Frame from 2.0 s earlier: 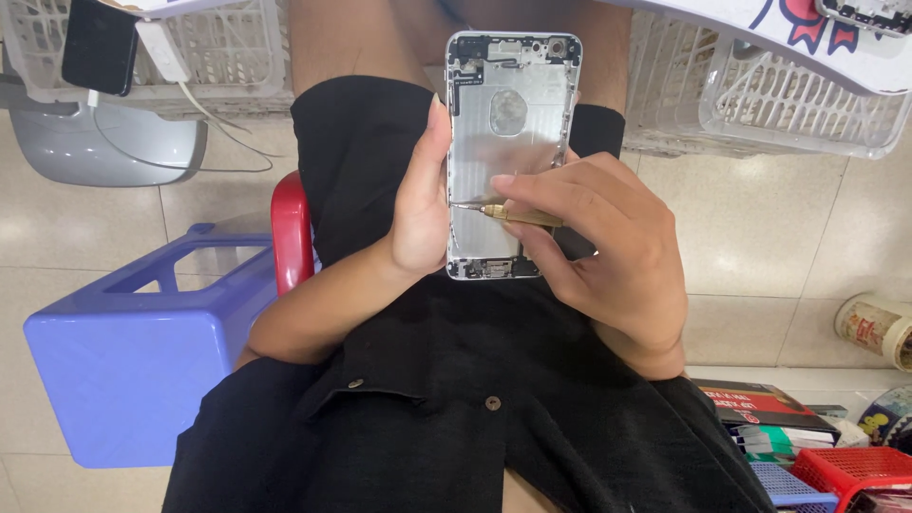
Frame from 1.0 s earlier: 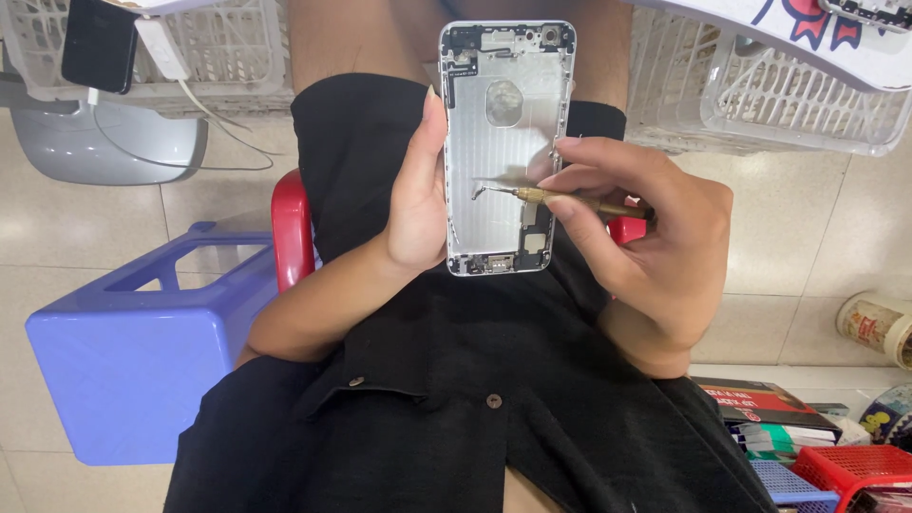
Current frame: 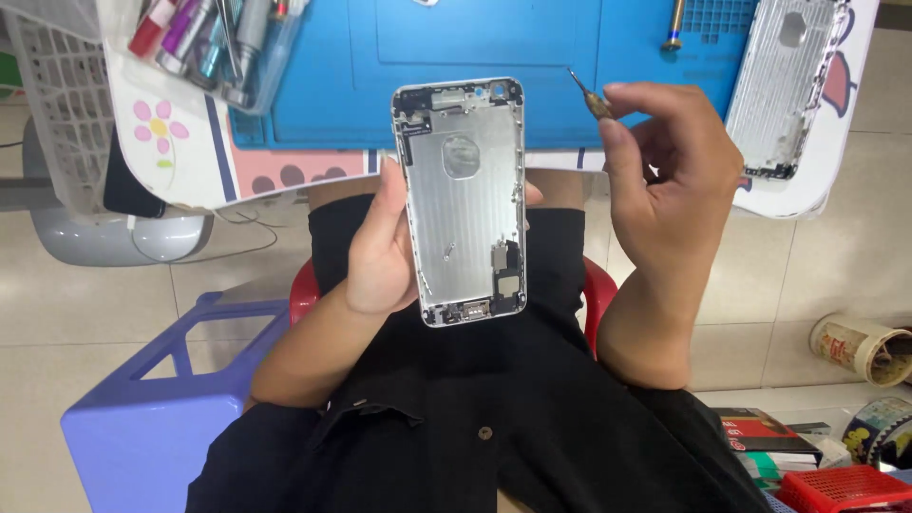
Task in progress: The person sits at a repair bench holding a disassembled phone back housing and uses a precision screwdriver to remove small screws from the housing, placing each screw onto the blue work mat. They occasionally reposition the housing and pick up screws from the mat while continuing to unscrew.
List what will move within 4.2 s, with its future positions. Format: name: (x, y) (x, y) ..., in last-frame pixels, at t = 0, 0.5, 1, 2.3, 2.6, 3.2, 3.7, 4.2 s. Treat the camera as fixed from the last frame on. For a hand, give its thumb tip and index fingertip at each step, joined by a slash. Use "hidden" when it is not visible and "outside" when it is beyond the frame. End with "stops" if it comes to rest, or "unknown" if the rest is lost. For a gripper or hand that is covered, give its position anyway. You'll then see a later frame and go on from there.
large silver phone back housing: (463, 202) (423, 110) (422, 110) (425, 106) (425, 109) (423, 110) (422, 115) (415, 110)
brass precision screwdriver: (601, 110) (570, 69) (570, 74) (567, 48) (566, 52) (563, 61) (560, 67) (521, 130)
short metal bracket: (449, 251) (421, 167) (422, 168) (422, 163) (421, 165) (422, 171) (420, 171) (416, 166)
left hand: (382, 152)/(500, 152) (324, 72)/(452, 64) (319, 76)/(454, 71) (327, 65)/(464, 77) (324, 68)/(462, 76) (322, 73)/(465, 81) (320, 77)/(463, 83) (321, 81)/(446, 70)
right hand: (609, 119)/(619, 105) (580, 79)/(580, 54) (587, 84)/(572, 50) (574, 66)/(566, 21) (574, 89)/(552, 50) (581, 95)/(541, 34) (576, 76)/(564, 22) (492, 134)/(497, 98)

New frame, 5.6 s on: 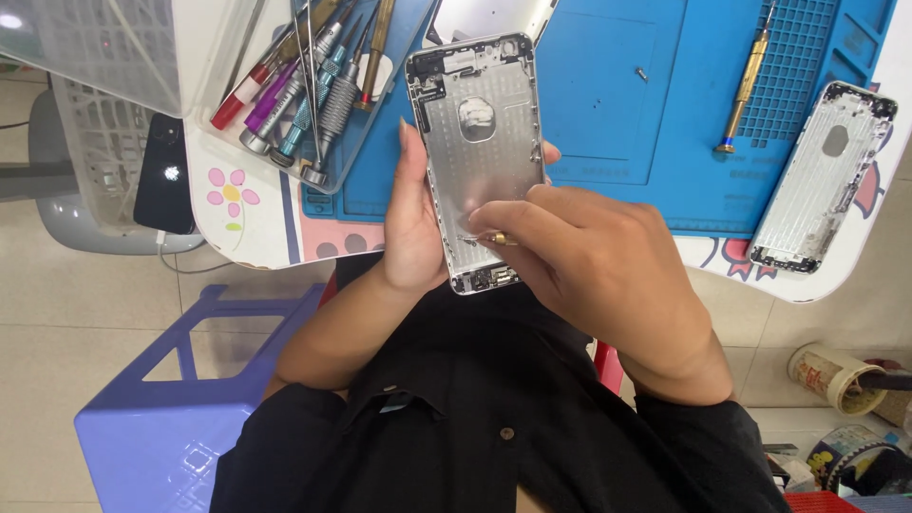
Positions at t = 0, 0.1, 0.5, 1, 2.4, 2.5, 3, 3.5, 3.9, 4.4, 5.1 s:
brass precision screwdriver: (503, 238) (505, 243) (480, 233) (484, 224) (477, 237) (470, 232) (694, 127) (631, 114) (639, 100) (645, 92) (647, 91)
short metal bracket: hidden hidden hidden hidden hidden hidden (635, 118) (599, 105) (604, 97) (611, 91) (611, 93)
left hand: (395, 121)/(520, 132) (395, 120)/(519, 128) (391, 119)/(516, 128) (384, 119)/(504, 116) (391, 117)/(516, 123) (391, 119)/(513, 123) (383, 117)/(505, 118) (395, 122)/(522, 123) stops
right hand: (487, 237)/(489, 214) (481, 247)/(481, 220) (478, 240)/(483, 220) (488, 230)/(492, 203) (486, 232)/(470, 207) (481, 229)/(471, 207) (638, 131)/(642, 121) (609, 110)/(627, 107) (614, 103)/(629, 97) (620, 96)/(635, 99) (622, 98)/(639, 100)

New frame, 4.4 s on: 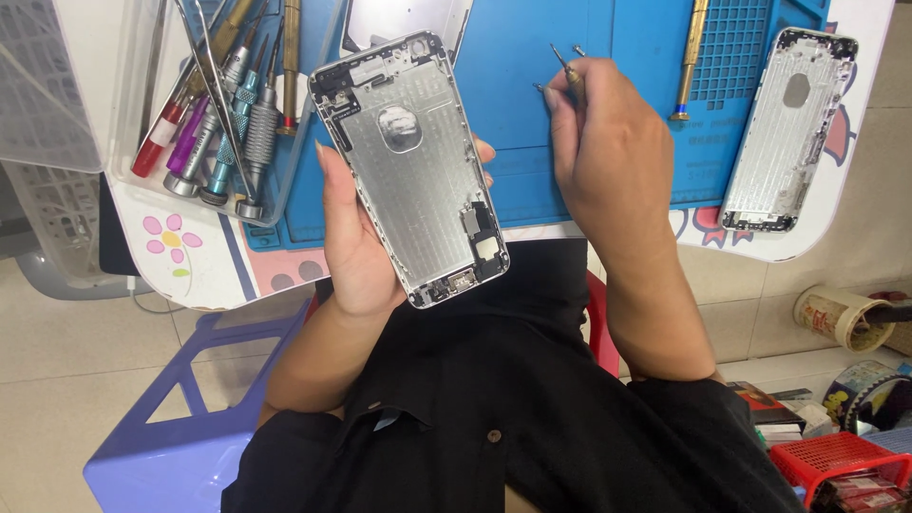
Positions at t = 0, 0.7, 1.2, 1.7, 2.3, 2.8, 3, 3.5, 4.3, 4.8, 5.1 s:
large silver phone back housing: (413, 171) (416, 174) (415, 176) (405, 181) (475, 297) (496, 309) (494, 309) (499, 316) (501, 312) (508, 311) (513, 311)
brass precision screwdriver: (576, 84) (578, 83) (581, 88) (595, 173) (596, 321) (579, 377) (543, 398) (502, 384) stops
short metal bracket: (540, 87) (541, 89) (538, 92) (526, 99) hidden hidden hidden hidden hidden hidden hidden
left hand: (312, 148)/(447, 134) (318, 147)/(452, 137) (322, 150)/(449, 138) (307, 159)/(437, 142) (408, 235)/(518, 252) (420, 271)/(531, 268) (418, 281)/(527, 270) (416, 298)/(533, 289) (423, 296)/(530, 288) (427, 292)/(539, 275) (432, 291)/(545, 280)
right hand: (552, 91)/(568, 92) (554, 93)/(571, 93) (554, 96)/(569, 100) (580, 185)/(576, 140) (581, 309)/(587, 289) (555, 358)/(603, 322) (535, 383)/(559, 383) (505, 381)/(511, 380) (504, 381)/(510, 379) (501, 389)/(508, 387) (512, 386)/(518, 387)

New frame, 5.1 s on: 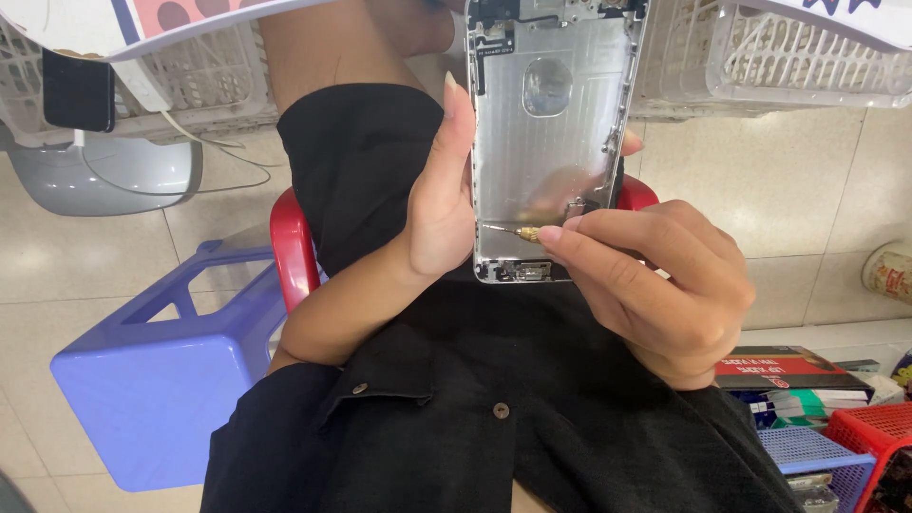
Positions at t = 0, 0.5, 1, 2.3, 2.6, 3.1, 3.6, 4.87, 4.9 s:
large silver phone back housing: (549, 135) (549, 137) (547, 140) (537, 127) (538, 127) (533, 126) (539, 126) (529, 123) (526, 123)
brass precision screwdriver: (533, 234) (535, 230) (529, 223) (536, 211) (534, 211) (535, 206) (547, 211) (536, 213) (536, 213)
left hand: (443, 92)/(591, 104) (444, 83)/(594, 99) (447, 79)/(591, 104) (433, 60)/(570, 103) (438, 63)/(570, 104) (432, 58)/(573, 101) (440, 64)/(573, 103) (428, 62)/(559, 94) (427, 62)/(558, 92)
right hand: (543, 242)/(551, 228) (547, 241)/(548, 225) (539, 230)/(541, 214) (532, 229)/(540, 192) (535, 214)/(534, 188) (538, 215)/(543, 167) (537, 218)/(549, 184) (541, 222)/(552, 193) (542, 223)/(553, 193)

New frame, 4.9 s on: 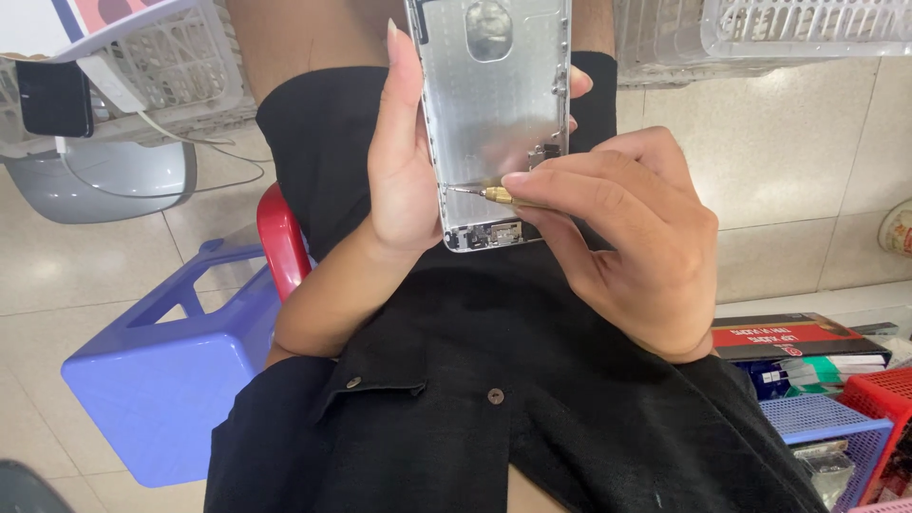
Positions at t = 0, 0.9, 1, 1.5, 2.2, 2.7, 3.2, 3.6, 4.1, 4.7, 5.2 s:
large silver phone back housing: (493, 100) (490, 103) (485, 98) outside outside outside outside outside outside outside outside
brass precision screwdriver: (506, 195) (598, 188) (607, 165) outside hidden hidden outside (392, 44) (371, 18) outside outside
thin metal bracket: hidden (463, 192) (454, 188) (398, 120) (383, 58) (390, 82) (397, 86) outside outside outside outside
left hand: (381, 41)/(525, 64) (389, 45)/(532, 50) (388, 39)/(528, 47) outside outside outside outside outside outside outside outside
right hand: (515, 206)/(519, 173) (569, 189)/(583, 152) (590, 178)/(608, 138) outside outside outside outside (405, 67)/(384, 26) (440, 29)/outside outside outside

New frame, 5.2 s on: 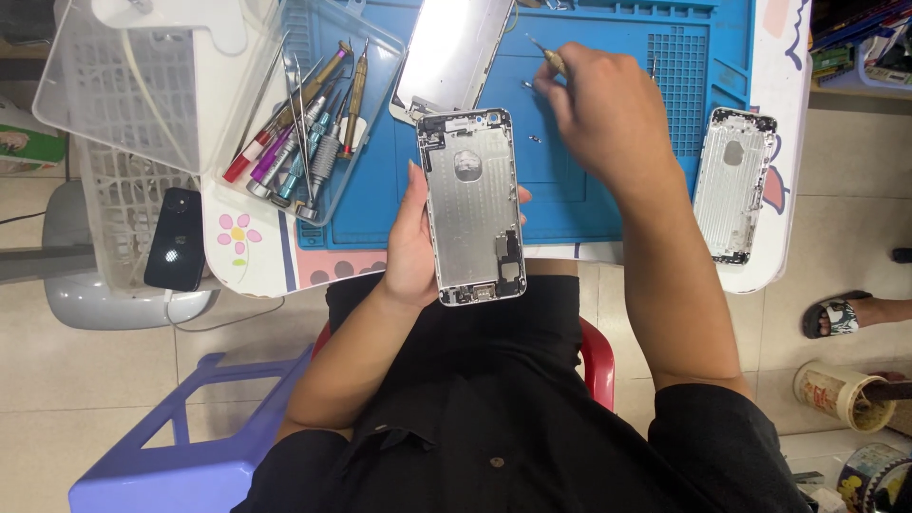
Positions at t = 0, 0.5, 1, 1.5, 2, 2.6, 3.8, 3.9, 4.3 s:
large silver phone back housing: (473, 208) (456, 201) (446, 198) (424, 185) (371, 121) (350, 96) (338, 36) stops
brass precision screwdriver: (556, 61) (548, 221) (551, 251) (543, 249) (484, 186) (431, 166) (673, 223) (736, 218) (769, 203)
thin metal bracket: (529, 84) (519, 51) stops
left hand: (408, 163)/(499, 157) (389, 159)/(483, 148) (372, 158)/(469, 141) (347, 172)/(459, 144) (378, 233)/(416, 253) (334, 207)/(379, 220) (508, 235)/(533, 233) (531, 241)/(555, 237) (551, 242)/(569, 242)
right hand: (545, 86)/(553, 79) (514, 228)/(529, 233) (523, 255)/(533, 251) (511, 254)/(528, 245) (458, 190)/(470, 176) (410, 174)/(424, 163) (638, 200)/(638, 202) (704, 193)/(710, 192) (742, 187)/(757, 186)

